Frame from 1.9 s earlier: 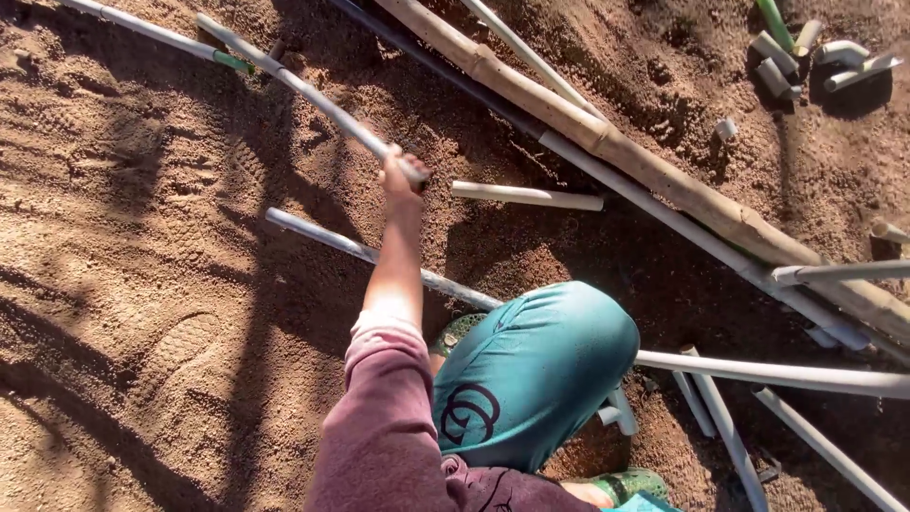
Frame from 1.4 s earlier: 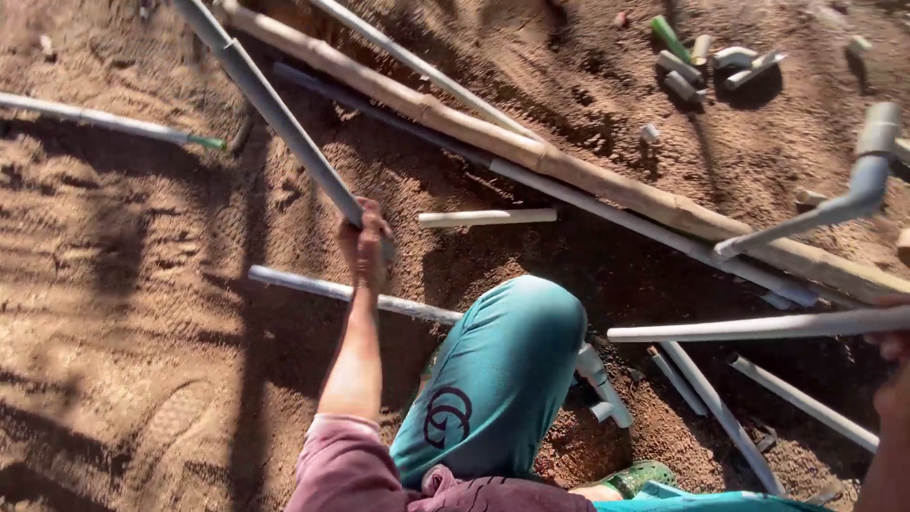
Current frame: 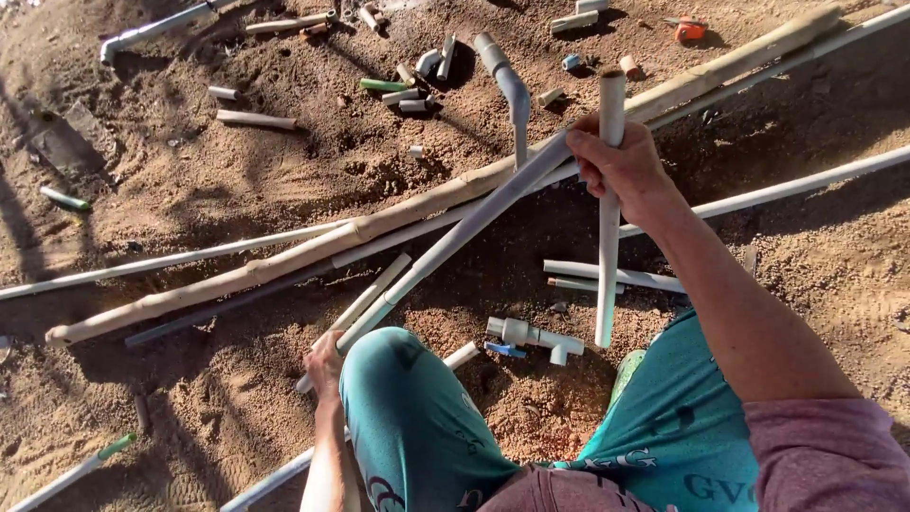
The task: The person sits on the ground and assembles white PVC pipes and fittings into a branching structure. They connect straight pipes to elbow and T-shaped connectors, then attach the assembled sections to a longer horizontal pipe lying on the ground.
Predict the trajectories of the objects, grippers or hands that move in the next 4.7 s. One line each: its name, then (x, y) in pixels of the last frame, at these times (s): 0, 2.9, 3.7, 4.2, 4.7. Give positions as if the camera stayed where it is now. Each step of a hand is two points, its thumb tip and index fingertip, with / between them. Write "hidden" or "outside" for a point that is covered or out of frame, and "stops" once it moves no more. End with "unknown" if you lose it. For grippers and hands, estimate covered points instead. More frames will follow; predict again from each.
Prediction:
grey PVC pipe with socket end: (434, 259) (377, 285) (306, 301) (337, 372) (383, 324)
long white PVC pipe: (609, 199) hidden hidden (671, 159) (691, 126)
left hand: (357, 344)/(347, 333) (411, 295)/(411, 284) (370, 287)/(359, 280) (409, 343)/(401, 336) (395, 306)/(387, 299)

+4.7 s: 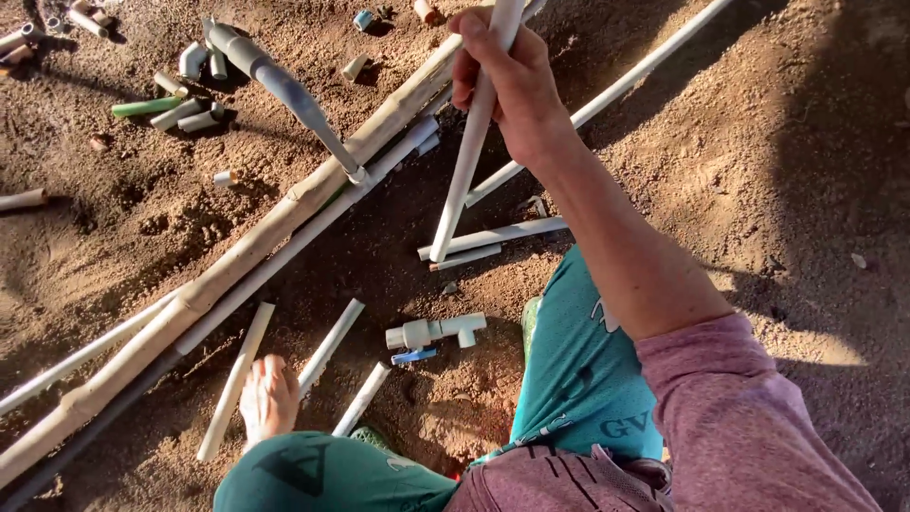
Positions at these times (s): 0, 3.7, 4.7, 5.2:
grey PVC pipe with socket end: (289, 395) (260, 394) stops
long white PVC pipe: (483, 100) hidden (327, 198) (336, 198)
stained grey PVC pipe with socket end: (348, 420) (218, 448) (209, 457) (200, 474)
left hand: (291, 373)/(279, 371) (259, 390)/(235, 386) stops

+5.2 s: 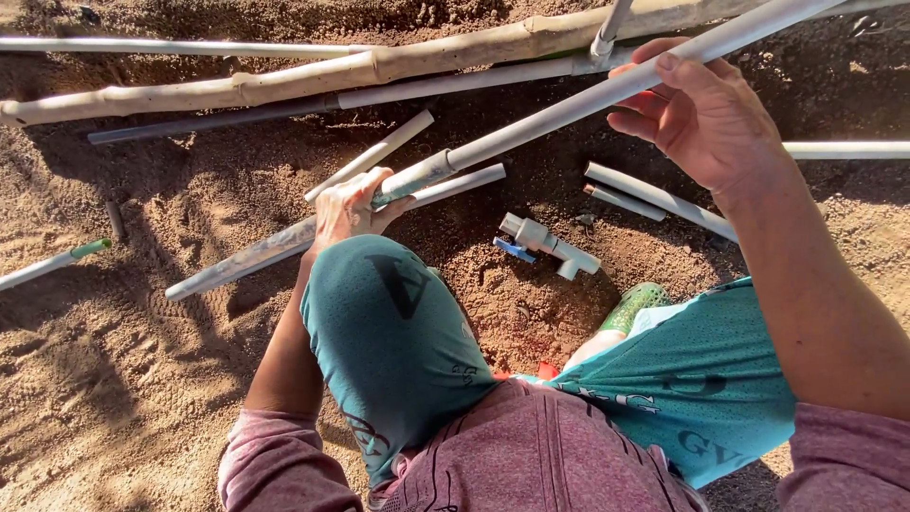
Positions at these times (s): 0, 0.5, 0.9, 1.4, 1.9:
long white PVC pipe: (654, 74) (657, 74) (643, 80) (658, 134) (653, 175)
stained grey PVC pipe with socket end: (313, 228) (305, 226) (292, 232) (288, 225) (294, 238)
left hand: (410, 202)/(391, 178) (408, 201)/(380, 192) (407, 202)/(385, 192) (413, 211)/(389, 197) (424, 224)/(401, 216)
right hand: (666, 65)/(651, 56) (696, 42)/(672, 59) (623, 105)/(605, 138) (555, 182)/(576, 153) (559, 204)/(587, 186)

